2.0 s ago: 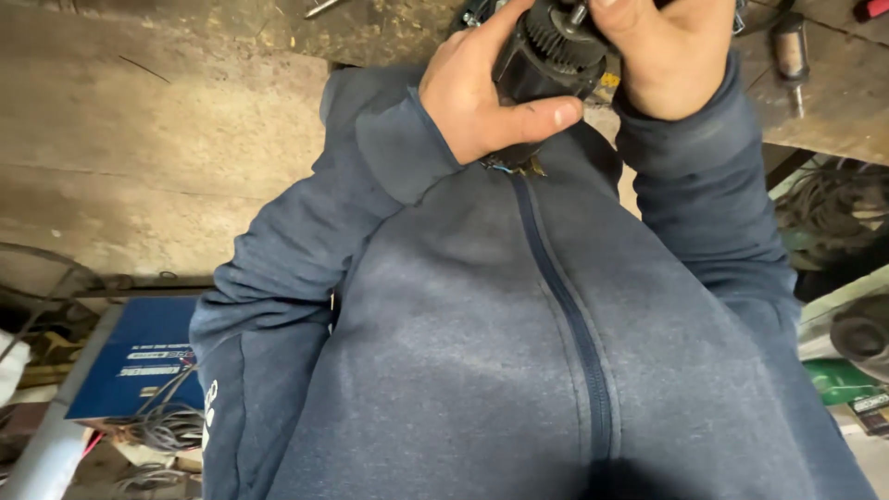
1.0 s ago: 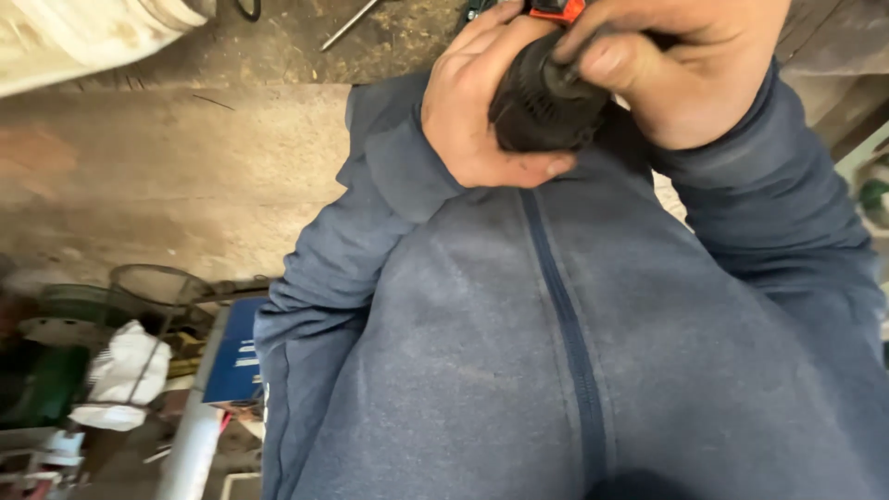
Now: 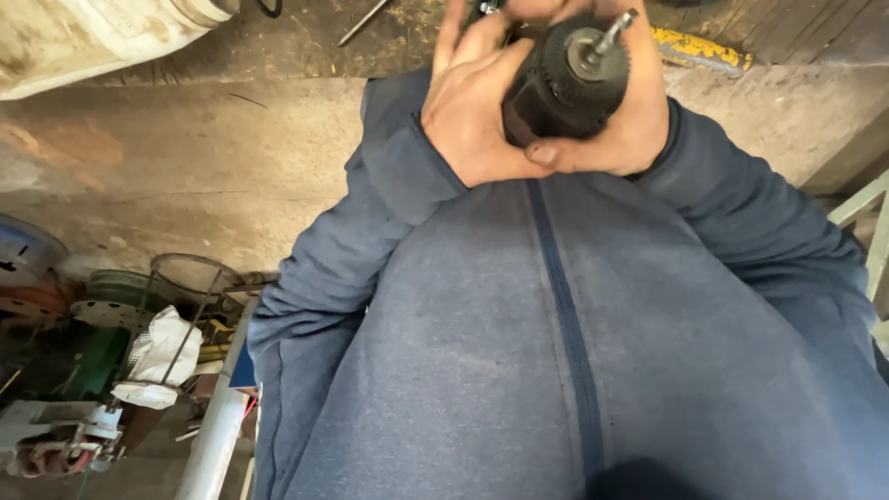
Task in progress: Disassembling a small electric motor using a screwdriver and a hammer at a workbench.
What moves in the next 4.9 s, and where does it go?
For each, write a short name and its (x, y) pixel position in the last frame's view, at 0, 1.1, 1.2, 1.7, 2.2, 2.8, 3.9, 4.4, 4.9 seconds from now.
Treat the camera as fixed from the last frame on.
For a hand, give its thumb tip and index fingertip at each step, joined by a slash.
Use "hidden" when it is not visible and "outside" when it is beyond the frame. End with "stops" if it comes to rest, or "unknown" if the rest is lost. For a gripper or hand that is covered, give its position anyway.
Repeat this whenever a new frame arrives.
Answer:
small black electric motor: (567, 86) (507, 114) (503, 121) (501, 139) (532, 125) (511, 119) (508, 123) (513, 103) (524, 128)
ball-peen hammer with yellow handle: (688, 49) (688, 49) (688, 49) hidden hidden (616, 145) (660, 137) (677, 55) (618, 100)
left hand: (556, 162)/(551, 40) (484, 110)/(540, 91) (465, 113)/(541, 92) (466, 118)/(547, 111) (559, 156)/(552, 139) (536, 153)/(546, 121) (526, 171)/(559, 104) (529, 169)/(570, 103) (529, 186)/(569, 111)

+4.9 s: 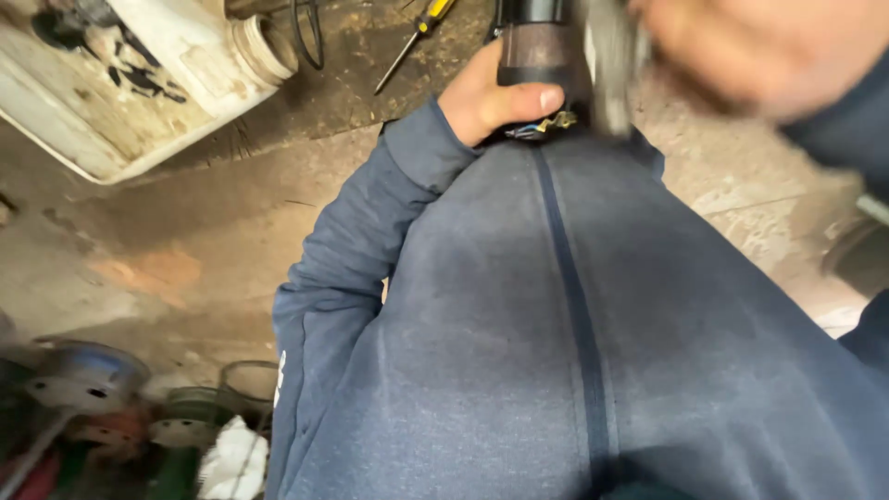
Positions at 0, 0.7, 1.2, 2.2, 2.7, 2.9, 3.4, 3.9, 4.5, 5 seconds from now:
small black electric motor: (535, 56) (517, 64) (525, 71) (533, 38) (551, 19) (549, 21) (556, 8) outside (531, 7) (539, 10)
ball-peen hammer with yellow handle: (618, 56) (682, 134) (687, 113) (697, 67) (551, 101) (539, 80) (503, 23) (421, 118) (418, 71) (451, 100)
left hand: (548, 94)/(572, 42) (484, 107)/(555, 68) (494, 115)/(555, 96) (557, 91)/(537, 10) (571, 85)/outside (565, 75)/(545, 1) (576, 47)/outside (573, 46)/outside (552, 35)/outside (553, 50)/outside
right hand: (668, 95)/(665, 36) (660, 126)/(641, 109) unknown

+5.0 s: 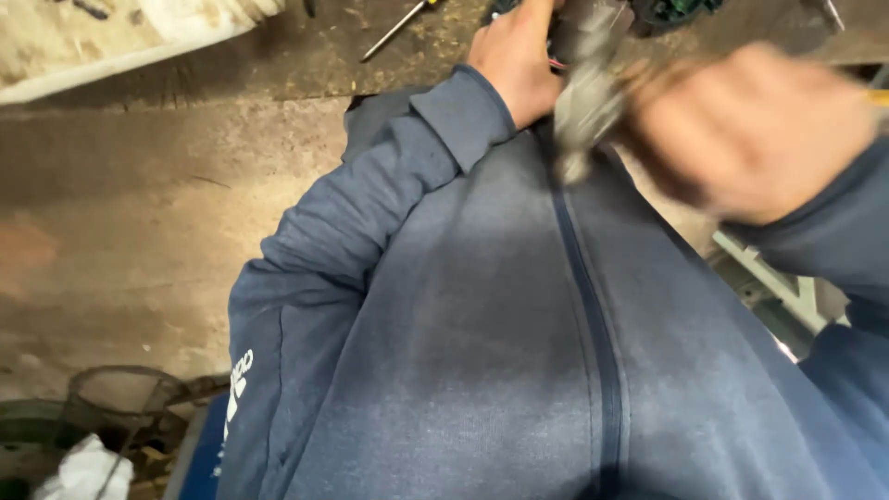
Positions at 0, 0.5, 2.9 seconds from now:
small black electric motor: (569, 22) (596, 30) (621, 112)
ball-peen hammer with yellow handle: (594, 100) (764, 62) hidden
left hand: (573, 65)/outside (602, 86)/outside (609, 160)/(643, 61)
right hand: (649, 80)/(657, 48) (817, 123)/(848, 72) (796, 77)/(795, 62)

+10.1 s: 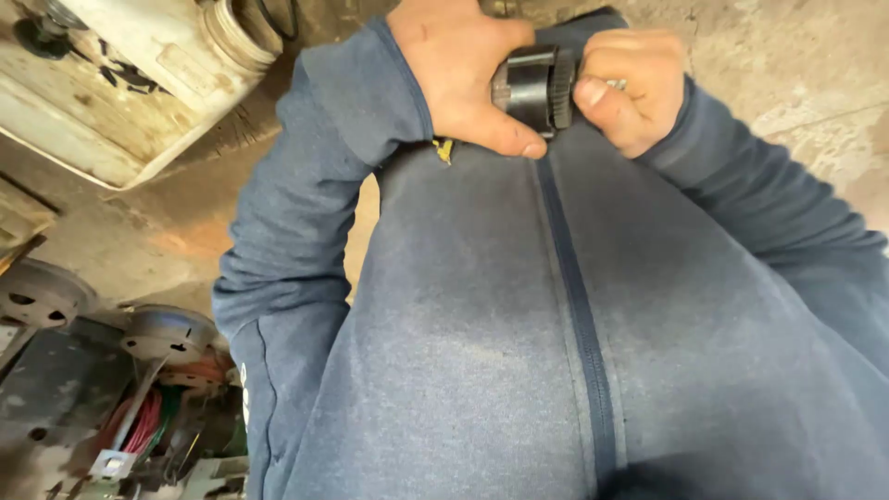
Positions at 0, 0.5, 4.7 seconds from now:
small black electric motor: (521, 92) (519, 108) (468, 109)
left hand: (532, 153)/(509, 65) (517, 165)/(506, 71) (421, 103)/(495, 95)
right hand: (577, 94)/(602, 97) (578, 110)/(600, 111) (506, 117)/(449, 54)

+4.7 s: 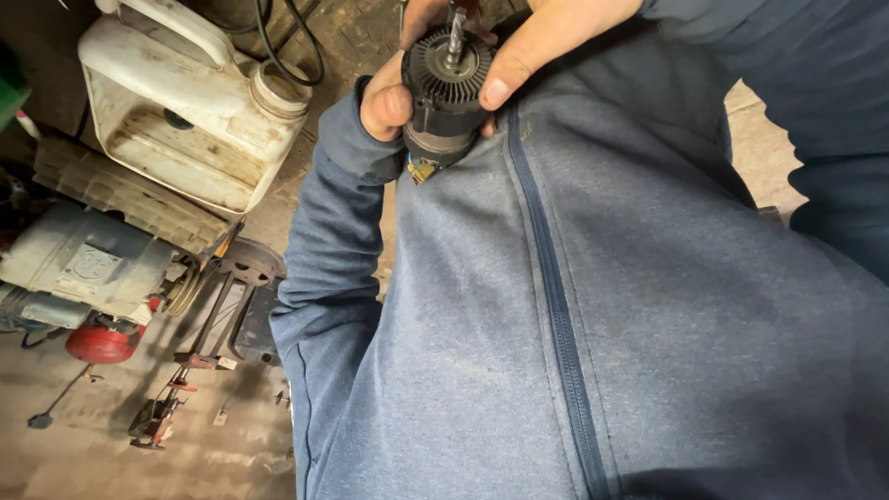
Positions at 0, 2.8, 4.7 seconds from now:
small black electric motor: (447, 94) (550, 7) outside
left hand: (393, 102)/(488, 64) (518, 79)/outside outside
right hand: (481, 98)/(412, 42) (590, 93)/outside outside

